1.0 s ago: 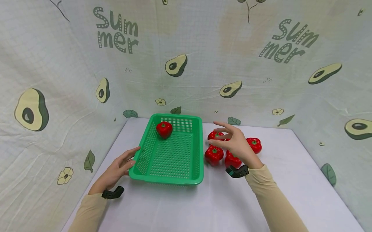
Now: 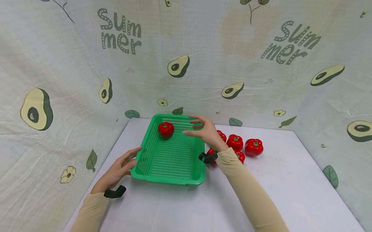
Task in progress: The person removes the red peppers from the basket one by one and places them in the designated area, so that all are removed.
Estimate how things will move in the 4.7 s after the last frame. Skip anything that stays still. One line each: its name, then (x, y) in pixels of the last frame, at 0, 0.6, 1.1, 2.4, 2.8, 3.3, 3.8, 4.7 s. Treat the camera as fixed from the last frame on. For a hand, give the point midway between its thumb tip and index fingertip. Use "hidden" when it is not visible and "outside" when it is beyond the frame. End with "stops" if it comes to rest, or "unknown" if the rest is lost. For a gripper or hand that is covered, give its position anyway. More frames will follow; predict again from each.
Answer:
red bell pepper: (166, 130) (166, 130) (166, 130) (165, 130) (166, 130) (165, 130) (168, 126) (177, 120)
right hand: (187, 124) (177, 123) (171, 123) (165, 125) (165, 126) (164, 127) (166, 122) (177, 116)

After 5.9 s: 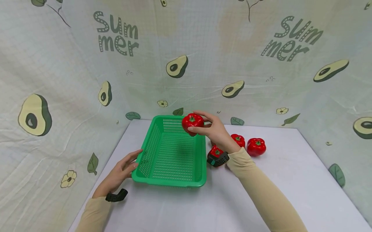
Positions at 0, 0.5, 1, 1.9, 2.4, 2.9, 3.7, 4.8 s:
red bell pepper: (192, 124) (200, 128) (211, 132) (234, 141) (249, 144) (261, 151) (263, 159) (259, 164)
right hand: (193, 120) (202, 124) (213, 130) (237, 139) (254, 142) (266, 146) (269, 155) (264, 161)

